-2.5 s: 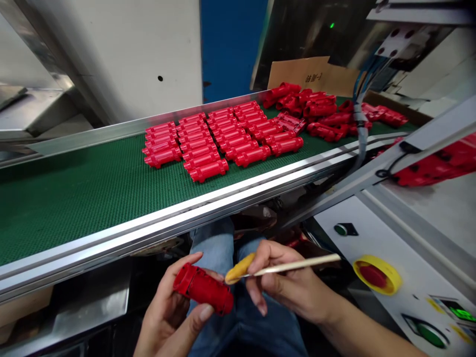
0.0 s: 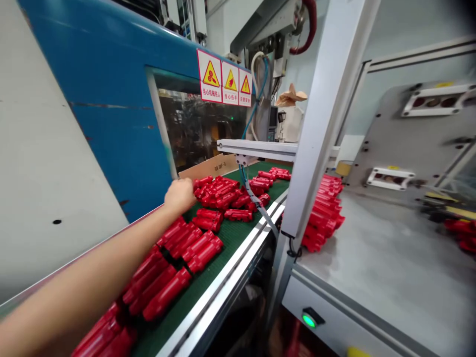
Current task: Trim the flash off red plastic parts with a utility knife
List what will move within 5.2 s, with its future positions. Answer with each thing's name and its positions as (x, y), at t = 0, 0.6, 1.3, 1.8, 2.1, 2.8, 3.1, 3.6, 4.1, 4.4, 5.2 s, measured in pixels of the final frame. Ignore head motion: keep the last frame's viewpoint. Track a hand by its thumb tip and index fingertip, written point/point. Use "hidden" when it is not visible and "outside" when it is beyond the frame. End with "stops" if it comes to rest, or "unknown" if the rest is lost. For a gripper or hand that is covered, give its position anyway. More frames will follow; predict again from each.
left hand: (202, 189)/(195, 185) outside outside unknown

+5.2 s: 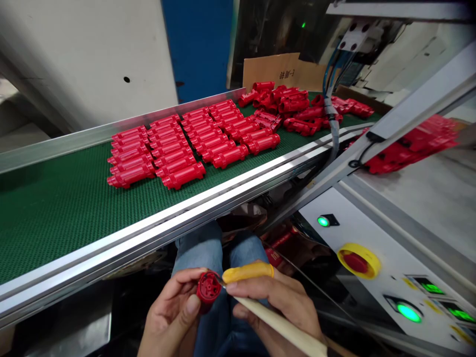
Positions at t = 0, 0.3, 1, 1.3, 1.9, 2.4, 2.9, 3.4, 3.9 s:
cream utility knife: (277, 321) (276, 319) (335, 318) (291, 323) (282, 323) (269, 331) (279, 337) (267, 291) (271, 342)
red plastic part: (207, 292) (206, 294) (205, 294) (201, 314) (200, 322) (200, 317) (201, 318) (195, 308) (191, 282)
left hand: (206, 289)/(204, 274) (204, 291)/(204, 275) (197, 280)/(207, 274) (200, 277)/(216, 292) (198, 278)/(209, 313) (194, 279)/(212, 300) (202, 275)/(215, 304) (209, 308)/(186, 263) (188, 272)/(180, 255)
right hand: (233, 320)/(227, 299) (231, 313)/(224, 297) outside (234, 317)/(225, 302) (227, 334)/(217, 316) (228, 332)/(219, 318) (235, 337)/(225, 326) (216, 309)/(236, 332) (233, 341)/(215, 318)

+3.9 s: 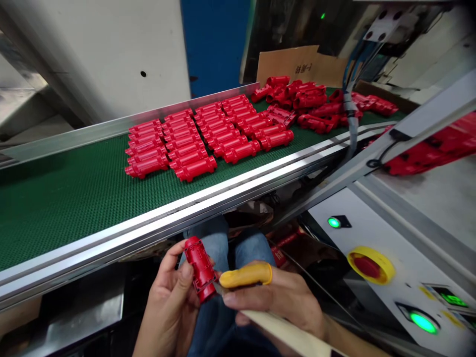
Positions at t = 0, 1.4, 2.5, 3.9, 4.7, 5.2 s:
cream utility knife: (279, 328) (293, 332) (264, 338) (268, 326) (258, 331) (277, 261)
red plastic part: (201, 268) (205, 275) (203, 274) (189, 276) (196, 271) (197, 273)
left hand: (199, 258)/(190, 242) (201, 261)/(198, 245) (199, 258)/(198, 246) (199, 282)/(176, 275) (197, 262)/(183, 254) (197, 271)/(181, 255)
right hand: (241, 324)/(226, 300) (238, 329)/(223, 321) (232, 324)/(216, 322) (238, 304)/(223, 292) (235, 309)/(213, 303) (243, 264)/(241, 263)

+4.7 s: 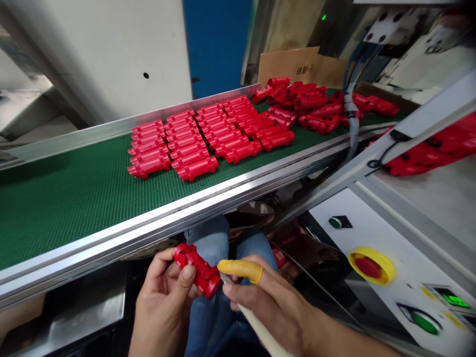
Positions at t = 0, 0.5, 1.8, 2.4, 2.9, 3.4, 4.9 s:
cream utility knife: (259, 328) (277, 259) (296, 296) (300, 307) (298, 307) (297, 304) (276, 325)
left hand: (198, 261)/(185, 253) (199, 270)/(183, 254) (194, 274)/(177, 255) (189, 269)/(174, 252) (188, 270)/(175, 252) (191, 266)/(177, 251) (191, 268)/(173, 259)
right hand: (236, 307)/(215, 301) (244, 263)/(242, 262) (239, 287)/(230, 282) (237, 297)/(228, 287) (237, 296)/(227, 286) (237, 297)/(229, 285) (236, 304)/(220, 286)

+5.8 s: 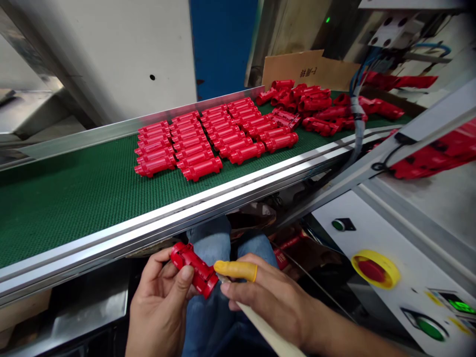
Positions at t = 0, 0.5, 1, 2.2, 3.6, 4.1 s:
cream utility knife: (264, 328) (274, 260) (266, 250) (278, 315) (293, 300) (299, 313)
red plastic part: (195, 270) (195, 271) (197, 273) (208, 279) (213, 286) (206, 282)
left hand: (195, 263)/(179, 254) (194, 266)/(179, 251) (197, 272)/(178, 256) (211, 281)/(200, 272) (213, 288)/(204, 272) (202, 281)/(194, 271)
right hand: (236, 303)/(219, 306) (240, 261)/(237, 261) (246, 249)/(240, 251) (231, 284)/(217, 278) (232, 280)/(226, 275) (239, 292)/(230, 282)

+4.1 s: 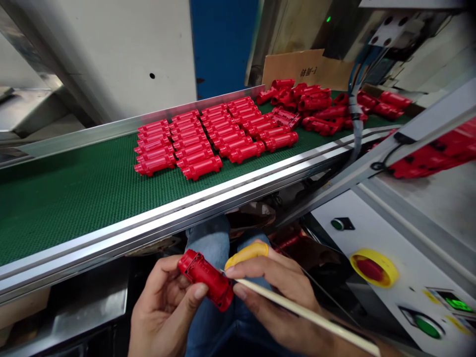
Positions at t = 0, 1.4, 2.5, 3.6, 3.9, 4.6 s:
cream utility knife: (299, 310) (315, 265) (292, 317) (289, 320) (290, 319) (285, 251)
red plastic part: (206, 280) (213, 288) (218, 279) (217, 281) (217, 281) (225, 283)
left hand: (203, 279)/(194, 268) (212, 266)/(207, 252) (219, 282)/(213, 269) (214, 284)/(209, 272) (213, 286)/(209, 273) (204, 283)/(208, 268)
right hand: (240, 289)/(230, 279) (283, 296)/(268, 276) (233, 301)/(224, 287) (236, 299)/(225, 288) (232, 302)/(225, 286) (272, 247)/(262, 253)

